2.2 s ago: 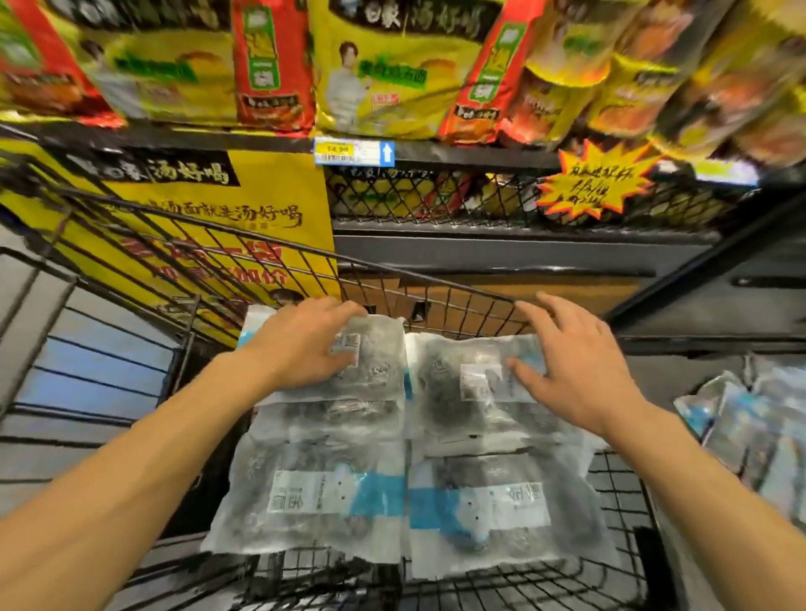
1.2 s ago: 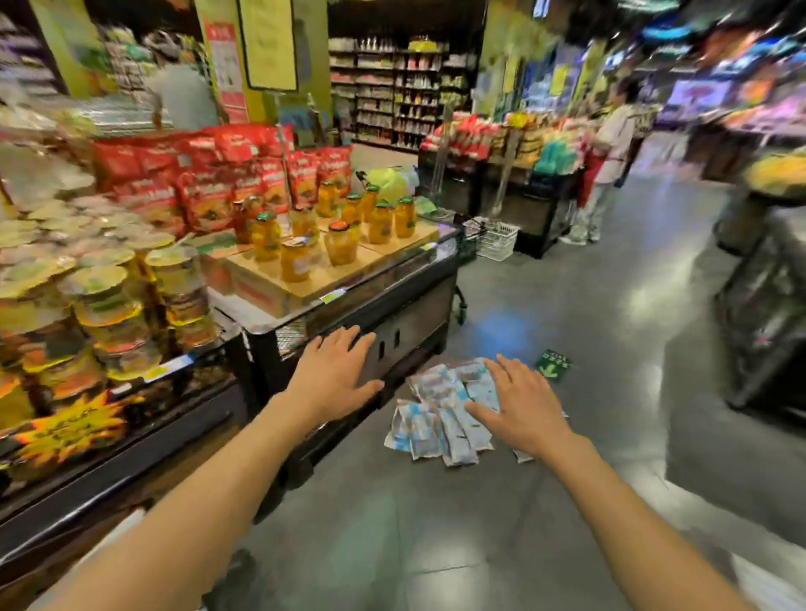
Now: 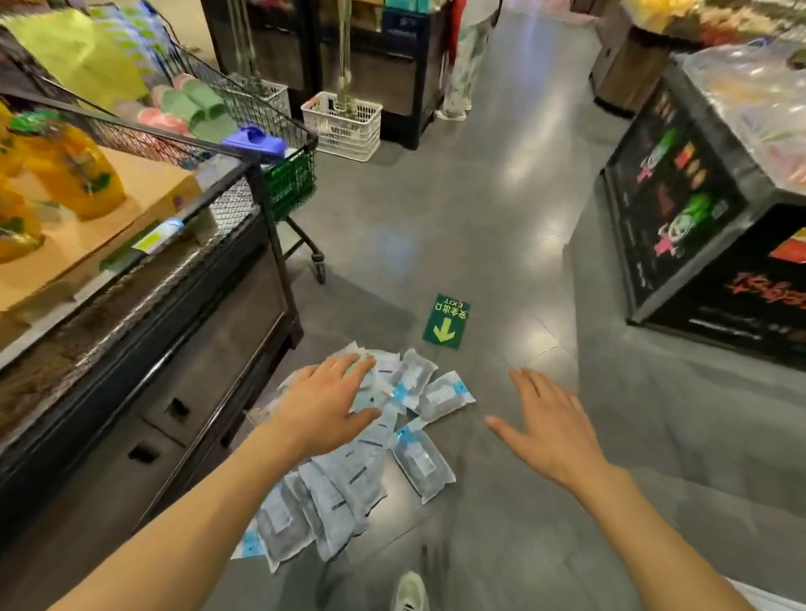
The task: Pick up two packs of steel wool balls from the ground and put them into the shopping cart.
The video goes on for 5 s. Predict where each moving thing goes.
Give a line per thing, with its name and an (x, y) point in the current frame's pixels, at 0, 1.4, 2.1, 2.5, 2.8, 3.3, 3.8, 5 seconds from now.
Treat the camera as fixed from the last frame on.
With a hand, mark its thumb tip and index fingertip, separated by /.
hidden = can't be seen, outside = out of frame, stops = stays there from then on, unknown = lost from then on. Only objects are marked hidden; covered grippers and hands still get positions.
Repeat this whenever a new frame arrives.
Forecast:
steel wool pack, white and blue: (354, 469) (353, 487) (358, 432) (365, 344) (415, 227) (607, 197) outside hidden
steel wool pack, white and blue: (422, 462) (416, 467) (423, 440) (462, 364) (622, 239) outside hidden hidden
left hand: (382, 409)/(371, 358) (354, 484)/(363, 466) (365, 434)/(364, 420) (372, 333)/(367, 317) (432, 201)/(424, 181) (656, 164)/(658, 131) unknown
right hand: (486, 411)/(513, 361) (403, 458)/(418, 461) (420, 434)/(425, 430) (462, 353)/(466, 351) (614, 228)/(621, 226) outside unknown

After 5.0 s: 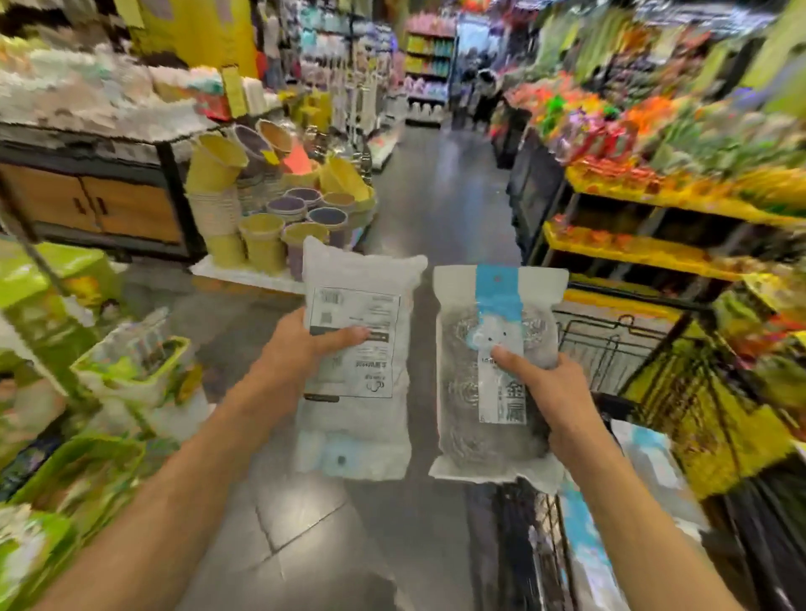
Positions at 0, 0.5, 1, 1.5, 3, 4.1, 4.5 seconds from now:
steel wool pack, white and blue: (358, 360) (561, 327) (661, 373) (652, 453) hidden hidden hidden
steel wool pack, white and blue: (496, 374) (659, 403) (704, 486) (618, 566) hidden hidden hidden
left hand: (367, 336)/(363, 314) (577, 314)/(576, 299) (683, 374)/(686, 363) (633, 451)/(654, 436) unknown
right hand: (495, 354)/(502, 345) (661, 384)/(676, 387) (712, 466)/(739, 500) (607, 545)/(641, 568) unknown

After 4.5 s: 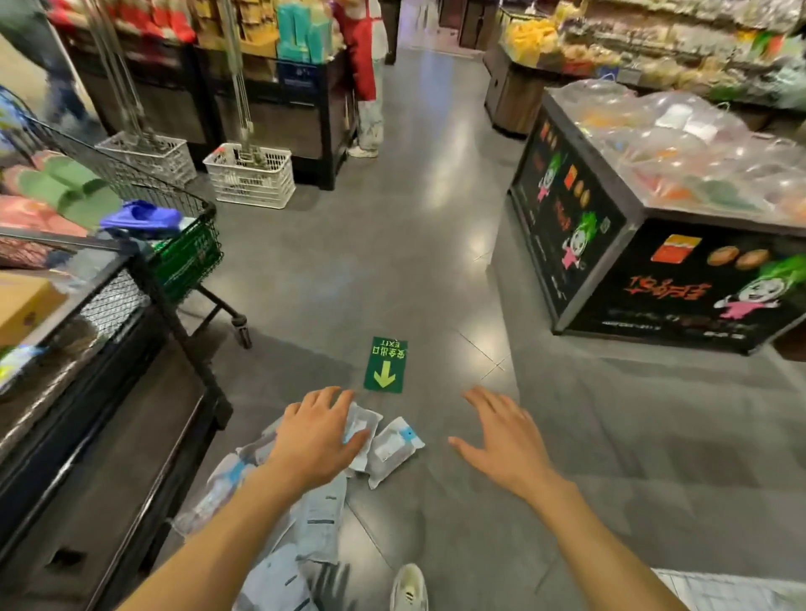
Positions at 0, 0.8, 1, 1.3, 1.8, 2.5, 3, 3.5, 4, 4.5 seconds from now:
steel wool pack, white and blue: (363, 432) (363, 432) (363, 432) (359, 435) (363, 430) (390, 340) (447, 218) (751, 369) hidden hidden
steel wool pack, white and blue: (393, 450) (393, 450) (393, 450) (390, 452) (409, 452) (453, 356) (562, 267) outside hidden hidden
left hand: (370, 424)/(354, 387) (366, 422)/(351, 405) (364, 417)/(346, 406) (363, 428)/(344, 415) (367, 433)/(358, 417) (393, 344)/(375, 327) (452, 204)/(425, 194) outside/(745, 306) unknown
right hand: (446, 433)/(462, 386) (391, 429)/(390, 405) (385, 439)/(382, 418) (384, 456)/(380, 434) (402, 454)/(405, 441) (459, 344)/(462, 341) (570, 250)/(593, 244) outside unknown

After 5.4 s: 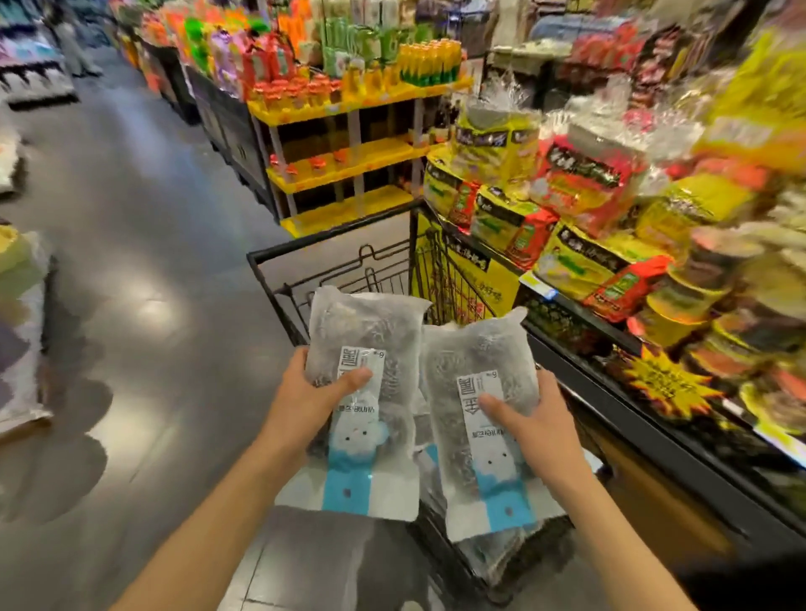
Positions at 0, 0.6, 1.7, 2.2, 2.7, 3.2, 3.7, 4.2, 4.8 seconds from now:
steel wool pack, white and blue: (359, 401) (421, 331) (419, 380) hidden hidden hidden hidden hidden hidden
steel wool pack, white and blue: (487, 426) (477, 433) (475, 458) hidden hidden hidden hidden hidden hidden
left hand: (367, 369)/(341, 353) (437, 325)/(432, 306) (460, 389)/(485, 374) (644, 487)/(711, 460) unknown
right hand: (479, 396)/(508, 382) (472, 427)/(508, 413) (488, 430)/(529, 421) (715, 598)/outside unknown

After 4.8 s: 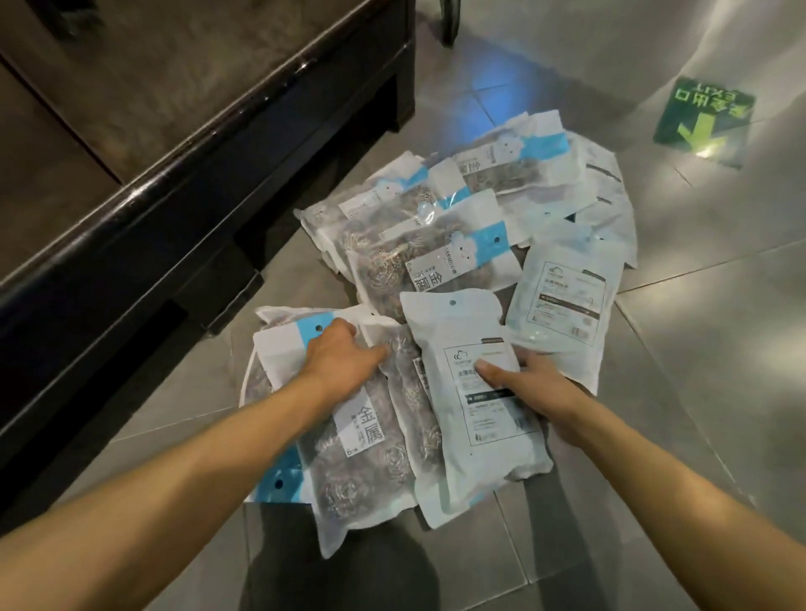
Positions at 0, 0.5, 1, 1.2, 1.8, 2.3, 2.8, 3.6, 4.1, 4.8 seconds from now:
steel wool pack, white and blue: (416, 416) (422, 418) (421, 311) outside hidden hidden hidden hidden hidden hidden
steel wool pack, white and blue: (476, 388) (491, 404) (551, 303) outside hidden hidden hidden hidden hidden hidden
left hand: (387, 345)/(361, 336) (429, 360)/(418, 366) (461, 294)/(432, 267) (479, 81)/(426, 54) unknown
right hand: (474, 369)/(479, 362) (493, 386)/(482, 384) (565, 301)/(534, 288) outside/(736, 74) unknown

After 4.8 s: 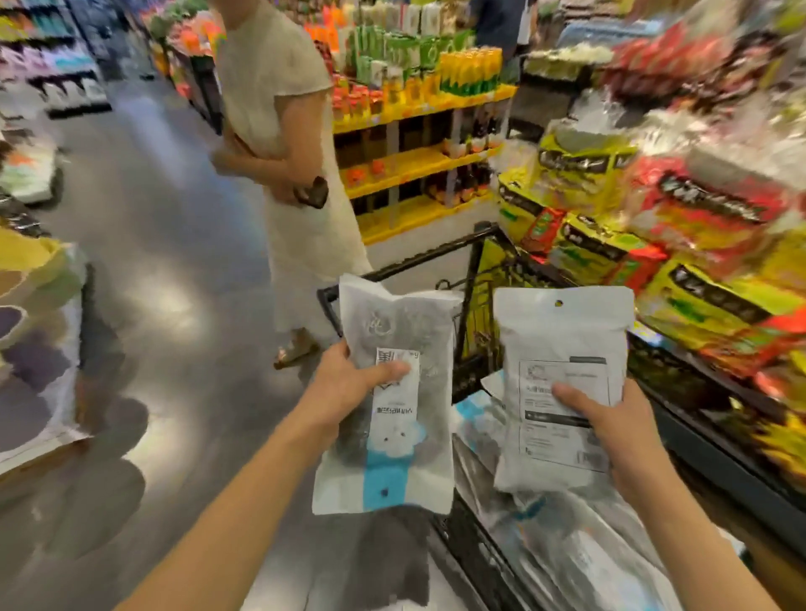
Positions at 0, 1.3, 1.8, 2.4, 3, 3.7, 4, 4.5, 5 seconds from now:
steel wool pack, white and blue: (390, 397) (510, 418) (517, 408) hidden hidden hidden hidden hidden hidden
steel wool pack, white and blue: (559, 391) (604, 513) (606, 510) hidden hidden hidden hidden hidden hidden
left hand: (408, 367)/(391, 349) (516, 433)/(537, 427) (593, 428)/(623, 402) unknown
right hand: (552, 387)/(572, 370) (603, 566)/(643, 556) (679, 510)/(750, 511) unknown

